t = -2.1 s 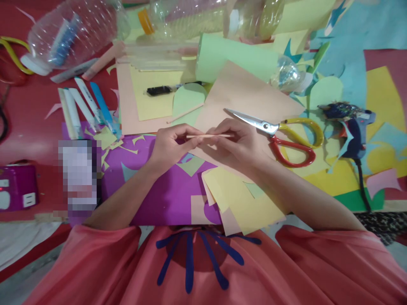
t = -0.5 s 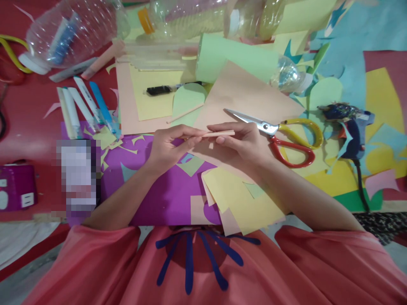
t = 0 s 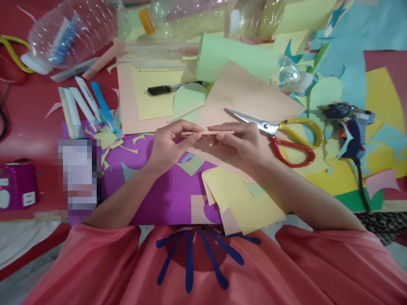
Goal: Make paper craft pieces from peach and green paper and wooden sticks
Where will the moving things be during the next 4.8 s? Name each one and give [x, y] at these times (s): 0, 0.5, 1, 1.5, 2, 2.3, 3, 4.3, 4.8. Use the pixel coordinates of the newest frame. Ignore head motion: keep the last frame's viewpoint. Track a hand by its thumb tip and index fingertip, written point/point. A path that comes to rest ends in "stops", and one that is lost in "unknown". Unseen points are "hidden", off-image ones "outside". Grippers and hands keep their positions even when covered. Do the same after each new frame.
thin peach paper strip: [208, 133] [207, 132] [187, 111] [193, 117] [202, 117] [207, 131] [203, 128] [221, 129] [203, 150]
left hand: [201, 134]/[201, 133] [204, 133]/[201, 132] [172, 108]/[175, 118] [174, 109]/[177, 137] [194, 119]/[184, 129] [193, 124]/[182, 153] [202, 132]/[197, 133] [216, 161]/[214, 150] [188, 124]/[188, 109]
right hand: [213, 136]/[208, 132] [214, 137]/[209, 133] [227, 119]/[227, 134] [233, 110]/[236, 136] [227, 115]/[230, 135] [229, 116]/[236, 140] [223, 120]/[224, 130] [220, 127]/[222, 135] [211, 139]/[210, 145]

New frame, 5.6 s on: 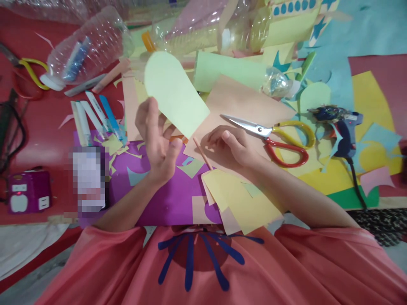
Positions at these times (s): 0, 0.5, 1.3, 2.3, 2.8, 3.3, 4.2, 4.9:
light green arch-shaped paper cutout: [175, 93] [199, 123] [193, 130] [180, 144] [178, 143] [180, 145] stops
blue hot glue gun: [341, 129] [341, 129] [341, 129] [282, 128] [252, 127] [251, 130] [250, 132] [249, 134]
left hand: [181, 142]/[158, 98] [182, 150]/[165, 109] [184, 130]/[187, 122] [175, 144]/[176, 138] [173, 144]/[171, 137] [175, 144]/[172, 138] stops
right hand: [218, 131]/[214, 150] [223, 127]/[231, 125] [244, 120]/[237, 142] unknown

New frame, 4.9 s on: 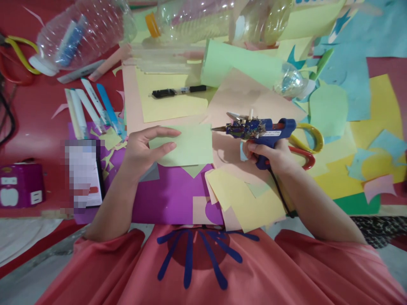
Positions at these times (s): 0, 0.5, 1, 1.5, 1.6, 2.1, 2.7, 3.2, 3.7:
light green arch-shaped paper cutout: [185, 145] [184, 143] [184, 140] [183, 139] [183, 138] [181, 137] [179, 134] [178, 132] [176, 128]
left hand: [177, 142]/[177, 136] [176, 141]/[176, 135] [175, 140]/[175, 133] [174, 138]/[173, 131] [174, 138]/[172, 130] [173, 137]/[171, 129] [171, 134]/[170, 127] [170, 134]/[167, 124] [168, 134]/[164, 122]

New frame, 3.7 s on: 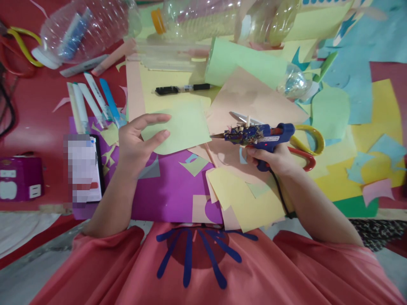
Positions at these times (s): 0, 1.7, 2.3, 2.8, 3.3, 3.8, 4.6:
thin peach paper strip: [208, 154] [208, 154] [206, 147] [228, 123] [228, 124] [227, 128] [222, 133]
light green arch-shaped paper cutout: [179, 125] [171, 118] [175, 123] [182, 129] [187, 137] stops
blue hot glue gun: [259, 139] hidden [361, 136] stops
left hand: [171, 131]/[167, 118] [161, 124]/[153, 111] [165, 128]/[161, 115] [172, 133]/[171, 122] [177, 140]/[179, 130] [177, 139]/[179, 130] [181, 142]/[182, 130]

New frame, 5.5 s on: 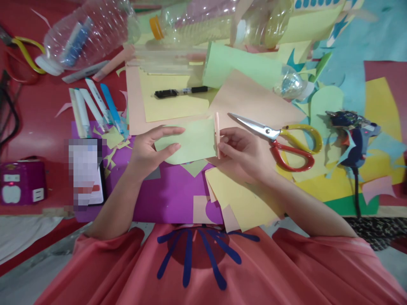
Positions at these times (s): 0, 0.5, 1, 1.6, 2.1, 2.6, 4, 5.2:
thin peach paper strip: [218, 136] [217, 136] [217, 136] [217, 137] [220, 136] [225, 133] [211, 141] [210, 142]
light green arch-shaped paper cutout: [188, 141] [187, 141] [188, 142] [189, 143] [190, 144] [197, 147] [210, 165] [208, 166]
left hand: [181, 144]/[182, 132] [182, 144]/[183, 133] [182, 145]/[183, 133] [182, 145]/[183, 134] [186, 150]/[183, 130] [188, 156]/[189, 127] [212, 147]/[209, 142] [209, 145]/[207, 143]
right hand: [216, 145]/[218, 139] [216, 147]/[217, 138] [215, 147]/[218, 139] [214, 148]/[222, 143] [217, 144]/[229, 136] [222, 141]/[225, 137] [217, 143]/[218, 142] [214, 144]/[214, 144]

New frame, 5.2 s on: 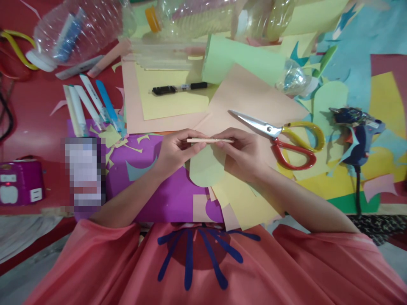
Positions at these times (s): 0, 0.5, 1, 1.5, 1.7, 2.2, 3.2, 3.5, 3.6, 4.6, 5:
light green arch-shaped paper cutout: [207, 165] [209, 165] [210, 164] [209, 165] [209, 165] [209, 166] [215, 170] [217, 173] [218, 172] [221, 166] [210, 166]
left hand: [208, 144]/[207, 142] [206, 143]/[207, 141] [205, 143]/[206, 140] [208, 145]/[206, 141] [206, 144]/[206, 142] [206, 144]/[207, 139] [204, 150]/[217, 145] [204, 154]/[221, 146] [203, 155]/[221, 147] [202, 158]/[218, 130] [205, 146]/[209, 140]
right hand: [213, 143]/[213, 142] [215, 143]/[214, 141] [215, 144]/[216, 139] [215, 148]/[213, 141] [215, 148]/[212, 139] [217, 146]/[211, 140] [213, 148]/[211, 148] [211, 151]/[211, 149] [212, 150]/[212, 148] [215, 142]/[217, 145] [217, 144]/[217, 141]

